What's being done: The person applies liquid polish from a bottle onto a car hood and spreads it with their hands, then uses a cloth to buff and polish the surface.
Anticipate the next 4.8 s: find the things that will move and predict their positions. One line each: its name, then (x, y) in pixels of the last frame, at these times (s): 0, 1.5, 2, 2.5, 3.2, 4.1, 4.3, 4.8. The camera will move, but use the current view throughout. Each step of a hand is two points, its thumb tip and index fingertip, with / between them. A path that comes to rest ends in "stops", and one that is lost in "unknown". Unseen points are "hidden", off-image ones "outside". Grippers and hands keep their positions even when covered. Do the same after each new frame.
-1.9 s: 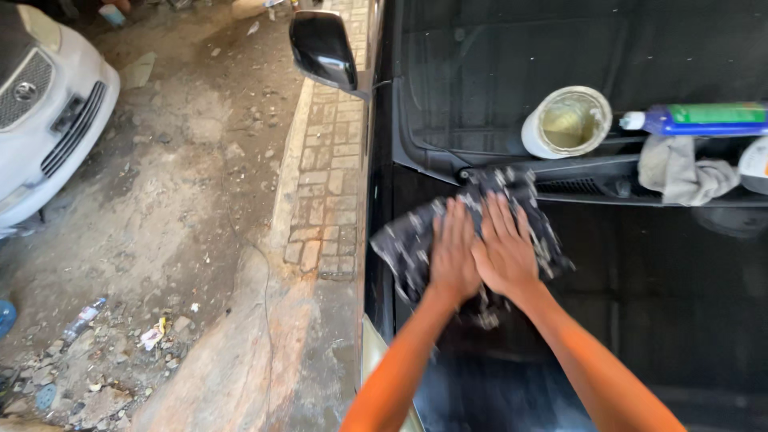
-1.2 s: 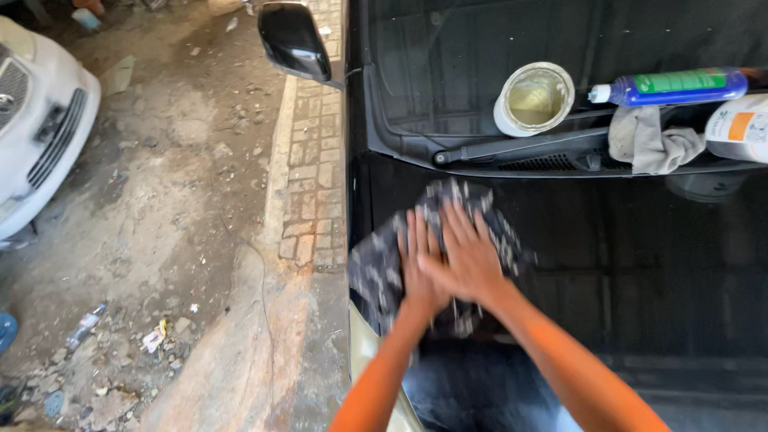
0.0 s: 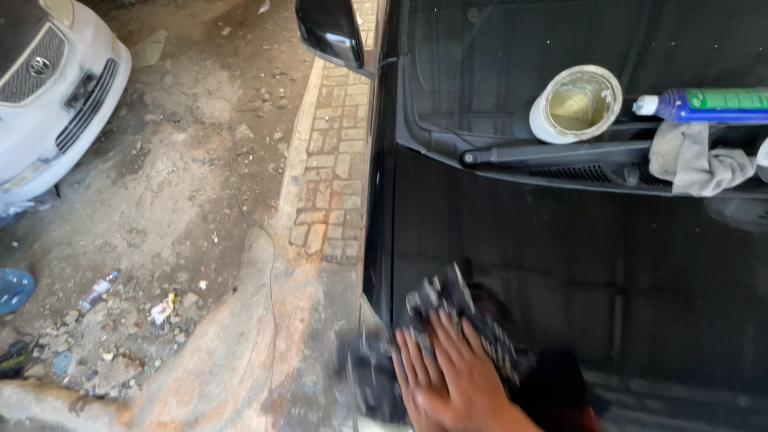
dark cloth with white script pattern: (432, 350) (524, 235) (524, 310) (508, 428) outside outside outside outside
left hand: (438, 353)/(418, 324) (555, 245)/(534, 203) (554, 333)/(528, 277) outside/(514, 401) outside outside outside outside
right hand: (419, 389)/(427, 326) (522, 249)/(557, 206) (506, 329)/(535, 278) outside/(523, 413) outside outside outside outside

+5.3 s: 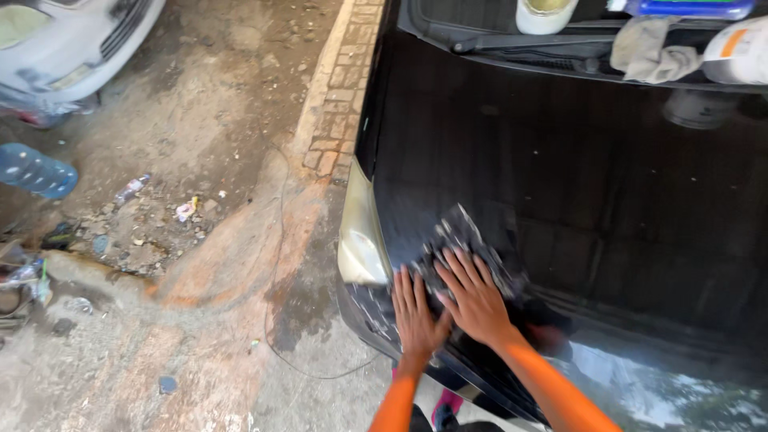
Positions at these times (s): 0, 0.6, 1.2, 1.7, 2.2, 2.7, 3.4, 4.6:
dark cloth with white script pattern: (438, 282) (495, 352) (498, 277) (476, 293) (502, 328) (479, 327) (475, 346) (513, 237)
left hand: (451, 302)/(417, 273) (487, 382)/(476, 351) (474, 249)/(480, 238) (419, 292)/(426, 278) (393, 241)/(358, 226) (390, 242)/(373, 221) (373, 234)/(358, 215) (377, 209)/(361, 199)
right hand: (442, 296)/(441, 263) (504, 349)/(532, 309) (540, 309)/(537, 286) (433, 300)/(453, 259) (455, 325)/(474, 286) (443, 328)/(452, 295) (432, 347)/(439, 314) (483, 219)/(505, 187)

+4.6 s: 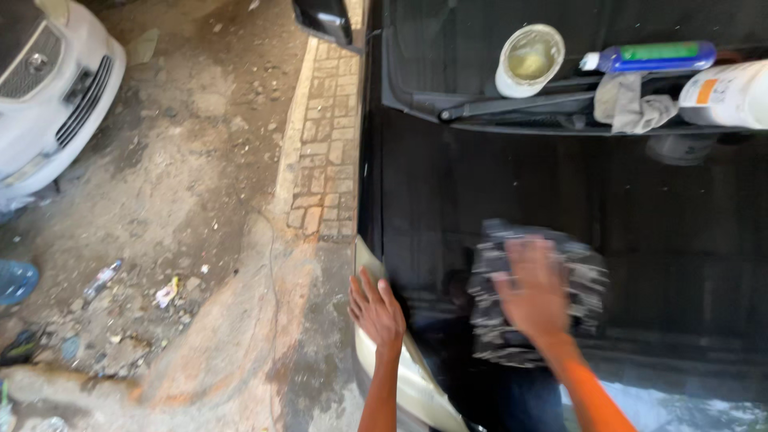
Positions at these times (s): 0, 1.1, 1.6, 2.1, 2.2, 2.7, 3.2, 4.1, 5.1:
dark cloth with white script pattern: (536, 294) (484, 195) (461, 366) (437, 332) (494, 395) (437, 333) (530, 409) (538, 389) (551, 371)
left hand: (382, 280)/(361, 268) (382, 281)/(354, 276) (359, 293)/(354, 278) (348, 298)/(352, 279) (350, 297)/(352, 278) (355, 288)/(352, 276) (378, 294)/(346, 282) (542, 397)/(488, 360) (564, 376)/(507, 329)
right hand: (500, 277)/(516, 240) (441, 186)/(457, 152) (421, 384)/(422, 345) (408, 351)/(415, 313) (459, 407)/(469, 365) (399, 333)/(412, 298) (481, 401)/(498, 367) (507, 426)/(486, 380) (520, 412)/(509, 349)

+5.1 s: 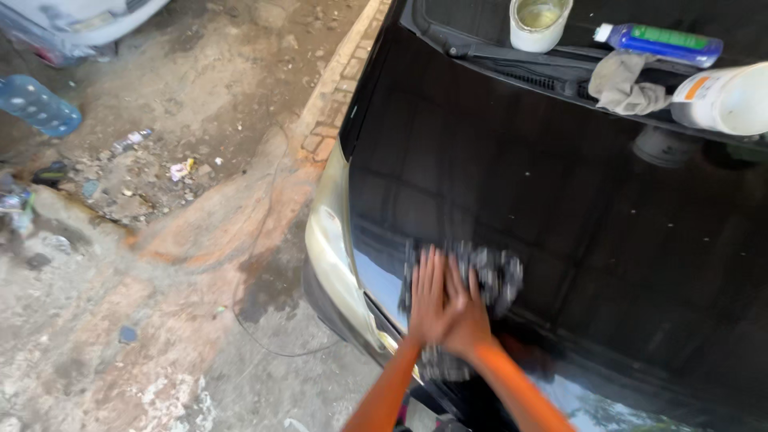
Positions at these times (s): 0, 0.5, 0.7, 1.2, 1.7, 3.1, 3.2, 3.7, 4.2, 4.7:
dark cloth with white script pattern: (458, 294) (432, 249) (494, 347) (512, 306) (545, 401) outside outside outside (666, 269) (508, 294)
left hand: (465, 296)/(437, 253) (455, 234)/(421, 199) (492, 348)/(499, 299) (530, 300)/(520, 258) (551, 357)/(525, 324) outside/(597, 389) outside/(607, 382) outside/(691, 394) (688, 261)/(682, 217) (516, 262)/(477, 235)
right hand: (423, 319)/(431, 267) (574, 382)/(613, 353) (547, 350)/(576, 322) (640, 348)/(677, 323) (593, 380)/(596, 340) (618, 386)/(619, 342) (639, 387)/(640, 346) (736, 401)/outside (718, 404)/(760, 369) (705, 417)/(740, 372)

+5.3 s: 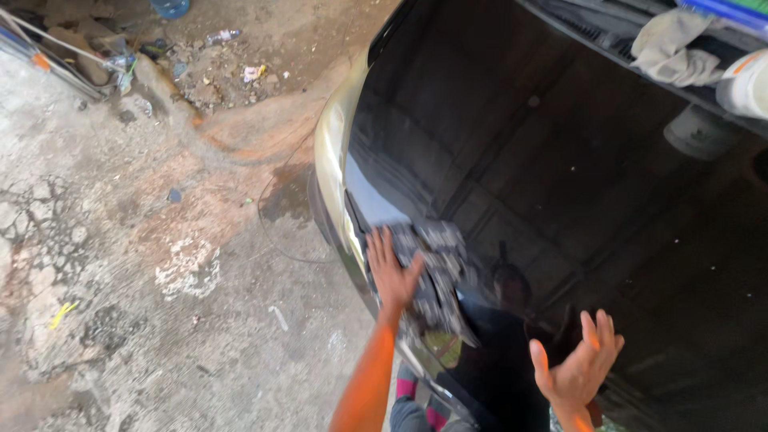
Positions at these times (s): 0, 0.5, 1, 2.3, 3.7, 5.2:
dark cloth with white script pattern: (422, 282) (438, 306) (394, 273) (399, 232) (413, 176) (603, 122)
left hand: (422, 256)/(385, 231) (439, 274)/(408, 243) (403, 255)/(380, 225) (420, 223)/(419, 187) (426, 152)/(414, 121) (641, 107)/(634, 63)
right hand: (537, 343)/(585, 318) (450, 251)/(450, 216) (413, 230)/(428, 193) (420, 235)/(443, 201) (414, 236)/(449, 201) (586, 197)/(643, 191)

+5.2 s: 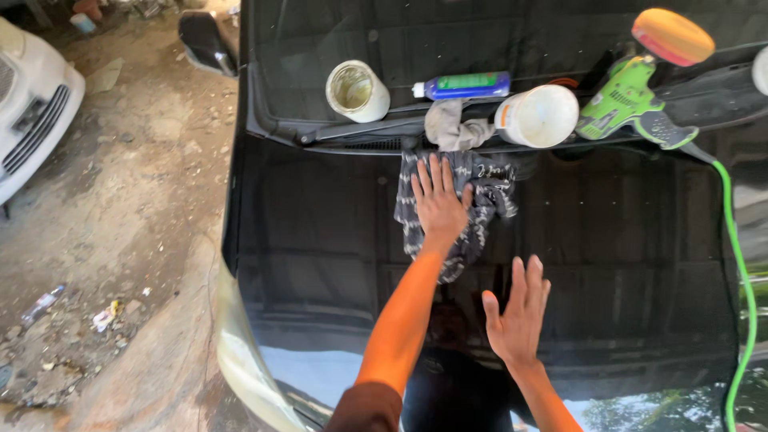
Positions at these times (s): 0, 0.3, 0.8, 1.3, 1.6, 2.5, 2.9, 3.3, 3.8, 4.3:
dark cloth with white script pattern: (454, 206) (501, 313) (554, 381) (512, 235) outside (422, 426) outside (462, 397) (450, 431) outside
left hand: (471, 184)/(443, 157) (529, 293)/(509, 250) (582, 387)/(567, 333) (540, 225)/(505, 188) outside/(490, 412) (422, 414)/(381, 385) outside (489, 390)/(444, 364) (443, 420)/(398, 408) outside
right hand: (488, 287)/(521, 256) (527, 302)/(556, 275) (570, 334)/(596, 304) (644, 404)/(657, 368) (572, 413)/(579, 367) outside outside outside outside outside/(555, 430)

